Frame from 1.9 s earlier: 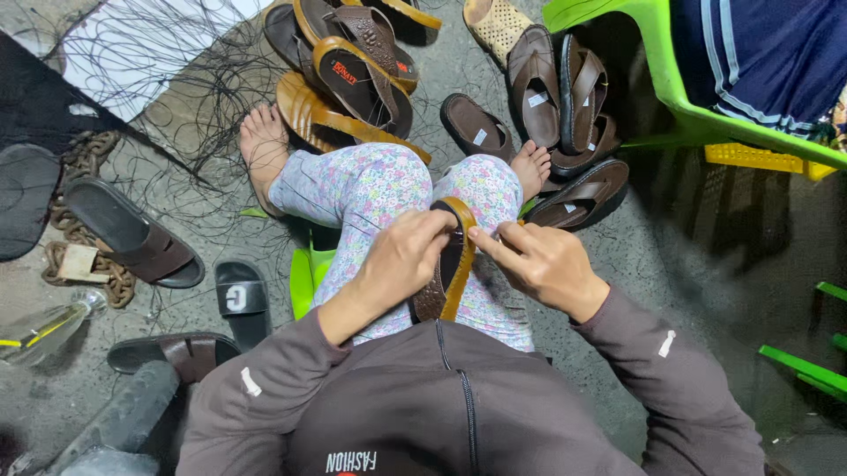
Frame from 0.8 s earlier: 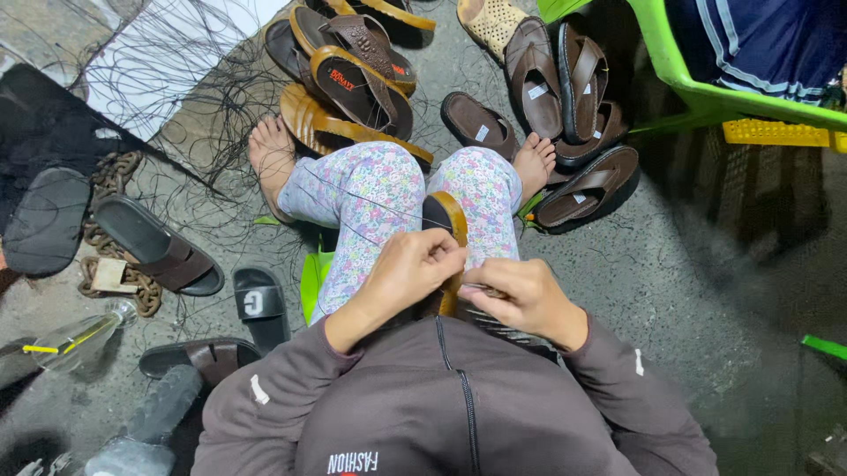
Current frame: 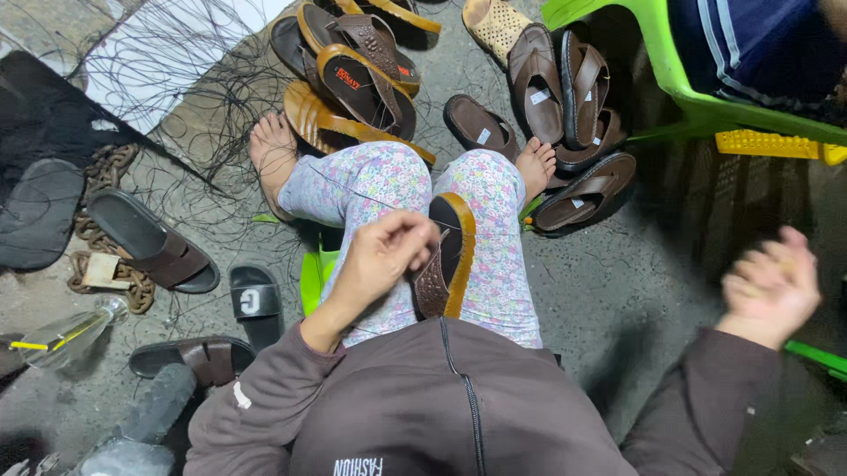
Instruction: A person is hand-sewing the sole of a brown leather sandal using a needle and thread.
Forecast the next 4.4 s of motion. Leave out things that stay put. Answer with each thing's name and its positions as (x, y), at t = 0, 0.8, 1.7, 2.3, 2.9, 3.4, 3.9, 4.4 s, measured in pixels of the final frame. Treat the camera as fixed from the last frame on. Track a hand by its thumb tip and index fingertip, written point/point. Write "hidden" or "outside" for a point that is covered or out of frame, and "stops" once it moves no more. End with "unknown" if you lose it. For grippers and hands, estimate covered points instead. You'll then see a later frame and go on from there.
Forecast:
brown leather sandal with tan sole: (443, 258) (443, 258) (443, 258) (446, 264) (454, 263) stops
strand of black thread: (430, 221) (423, 211) (399, 208) hidden hidden hidden hidden hidden
left hand: (429, 236)/(437, 241) (351, 216)/(349, 226) (355, 180)/(354, 196) (446, 222)/(448, 196) (478, 216)/(479, 211) (483, 223)/(480, 216) stops
right hand: (803, 248)/(794, 234) (481, 231)/(486, 216) (518, 250)/(492, 215) (509, 259)/(482, 239) (522, 251)/(494, 238) (527, 259)/(495, 247) (518, 260)/(491, 243) (526, 263)/(497, 244)

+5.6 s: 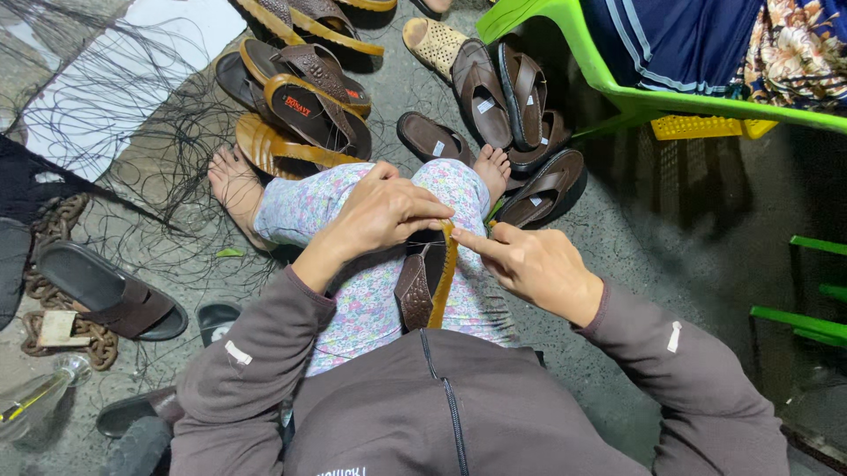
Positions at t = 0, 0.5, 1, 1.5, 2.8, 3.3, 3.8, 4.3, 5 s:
brown leather sandal with tan sole: (426, 274) (427, 273) (426, 273) (421, 272) (456, 179) (457, 158) (670, 33) (553, 3) (355, 125)
sewing awl with wooden handle: hidden hidden hidden (526, 233) (510, 166) (514, 131) (555, 97) (618, 46) (389, 67)
left hand: (443, 231)/(453, 222) (447, 228)/(454, 221) (446, 227)/(452, 220) (431, 227)/(444, 217) (271, 237)/(284, 220) (417, 320)/(410, 246) (77, 75)/outside (286, 30)/outside (301, 119)/(284, 72)
right hand: (489, 262)/(457, 245) (494, 252)/(463, 241) (497, 251)/(457, 241) (497, 254)/(481, 222) (457, 184)/(494, 128) (490, 138)/(506, 100) (693, 49)/(829, 25) (584, 47)/outside (382, 85)/(368, 66)

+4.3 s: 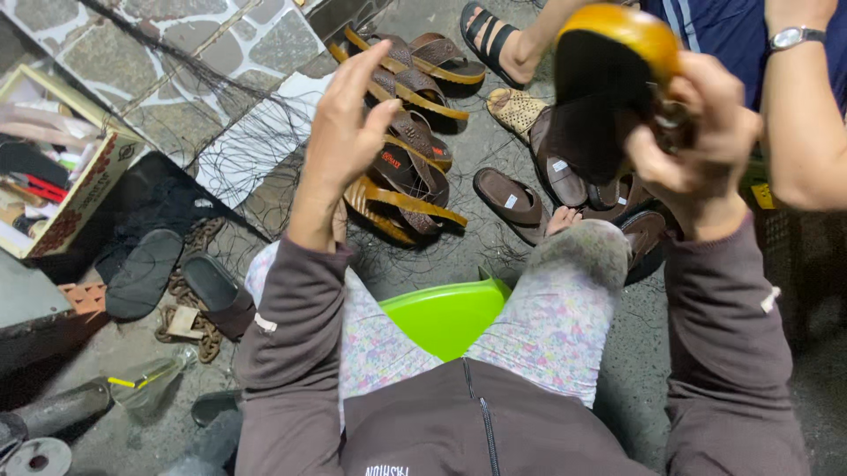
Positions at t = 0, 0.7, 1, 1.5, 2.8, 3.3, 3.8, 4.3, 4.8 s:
brown leather sandal with tan sole: (609, 86) (435, 177) stops
brown leather sandal with tan sole: (447, 61) (447, 61) (447, 61) (476, 92) (471, 302) (465, 317) (467, 321) (474, 319) (479, 317)
sewing awl with wooden handle: (671, 119) (470, 130) (486, 84) (513, 100) (519, 314) (510, 321) hidden hidden hidden
left hand: (391, 106)/(385, 50) (393, 170)/(385, 134) (442, 242)/(451, 199) (450, 234)/(464, 214) (483, 363)/(469, 356) (487, 295)/(494, 259) (492, 292)/(500, 272) (497, 290)/(507, 270) (504, 289)/(510, 267)
right hand: (640, 120)/(679, 66) (462, 144)/(452, 129) (469, 86)/(472, 85) (505, 118)/(520, 120) (480, 328)/(494, 288) (514, 338)/(500, 311) (523, 337)/(501, 315) (531, 334)/(505, 314) (545, 336)/(514, 311)

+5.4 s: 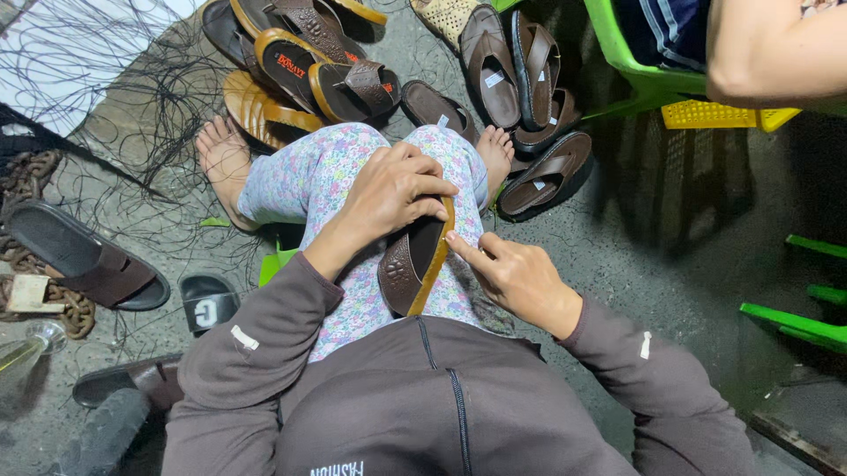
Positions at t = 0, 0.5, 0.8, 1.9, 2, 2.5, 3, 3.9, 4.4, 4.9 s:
brown leather sandal with tan sole: (417, 257) (424, 257) (419, 219) stops
sewing awl with wooden handle: hidden (455, 241) (444, 250) hidden hidden hidden hidden (500, 267) stops
strand of black thread: hidden hidden hidden hidden hidden outside outside (346, 171) (354, 247) (450, 261)
left hand: (451, 222)/(455, 199) (456, 222)/(458, 197) (344, 183)/(342, 173) outside outside outside outside outside outside (428, 267)/(435, 264)
right hand: (479, 267)/(452, 247) (473, 265)/(455, 250) (469, 276)/(450, 246) (485, 193)/(481, 177) (488, 149)/(495, 143) (493, 130)/(506, 138) (488, 131)/(503, 136) (602, 204)/(582, 197) (668, 329)/(649, 313) (491, 288)/(467, 272)

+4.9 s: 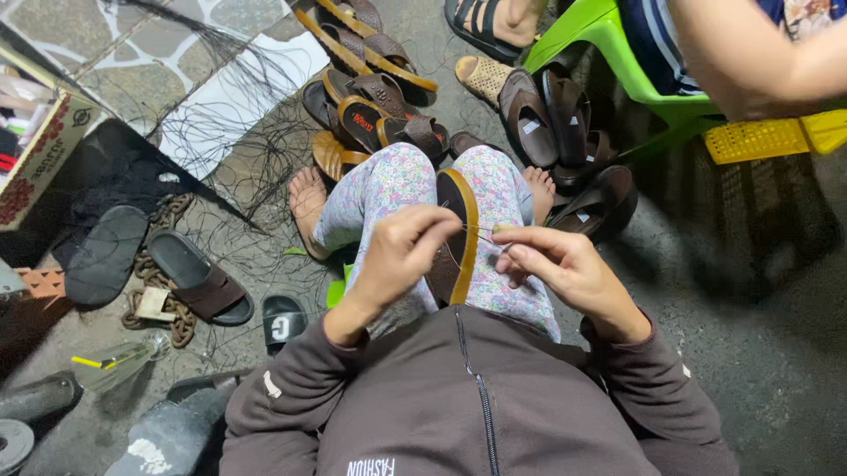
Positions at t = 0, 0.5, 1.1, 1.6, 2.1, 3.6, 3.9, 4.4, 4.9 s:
sewing awl with wooden handle: (508, 231) (508, 231) (508, 231) (508, 231) (497, 235) (502, 234) (557, 251) (520, 261) (486, 242)
strand of black thread: (476, 231) (483, 251) (491, 258) (383, 259) (379, 260) (381, 264) (489, 234) (479, 234) (460, 237)
left hand: (457, 230)/(463, 230) (433, 253)/(438, 235) (475, 257)/(477, 256) (460, 244)/(464, 246) (462, 246)/(464, 247) (458, 255)/(463, 253) (458, 236)/(461, 222) (453, 250)/(449, 249) (440, 241)/(444, 248)
right hand: (514, 258)/(493, 246) (506, 280)/(500, 275) (509, 274)/(500, 265) (509, 288)/(506, 275) (489, 244)/(486, 241) (509, 254)/(485, 235) (574, 276)/(552, 247) (502, 261)/(499, 252) (486, 251)/(484, 241)

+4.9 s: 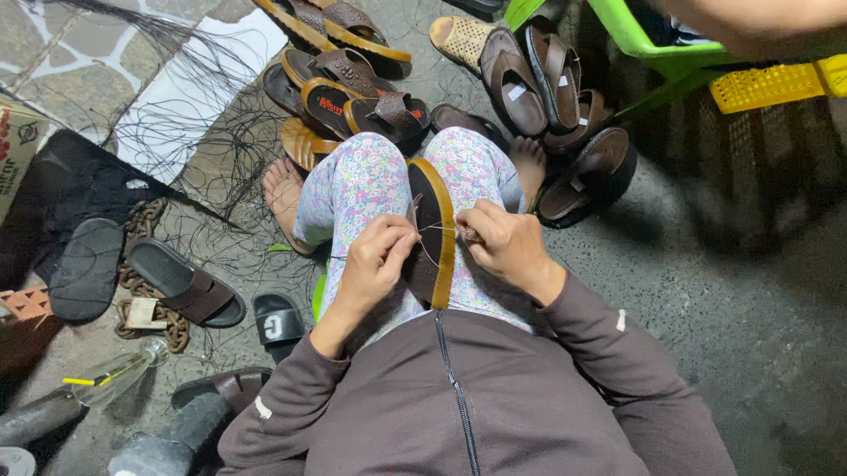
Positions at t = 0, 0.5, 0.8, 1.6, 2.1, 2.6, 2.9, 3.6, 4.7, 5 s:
brown leather sandal with tan sole: (430, 235) (430, 235) (430, 235) (430, 235) (430, 231) (431, 233) (431, 234) (432, 234) (436, 275) (436, 275)
sewing awl with wooden handle: (466, 233) (486, 231) (488, 231) (546, 232) (493, 265) (504, 287) (501, 284) (518, 265) hidden hidden
strand of black thread: (437, 230) (440, 222) (436, 224) (458, 220) (443, 224) (440, 230) (449, 225) (457, 225) (572, 248) (701, 249)
left hand: (413, 239)/(419, 245) (401, 228)/(411, 236) (399, 228)/(409, 234) (405, 229)/(416, 231) (449, 283)/(454, 273) (450, 286)/(457, 277) (453, 293)/(459, 292) (450, 292)/(454, 289) (510, 251)/(526, 243) (380, 249)/(426, 239)
right hand: (467, 242)/(465, 231) (474, 238)/(470, 220) (475, 238)/(472, 232) (501, 241)/(507, 238) (467, 242)/(461, 244) (477, 264)/(471, 265) (475, 258)/(467, 259) (501, 239)/(495, 238) outside unknown

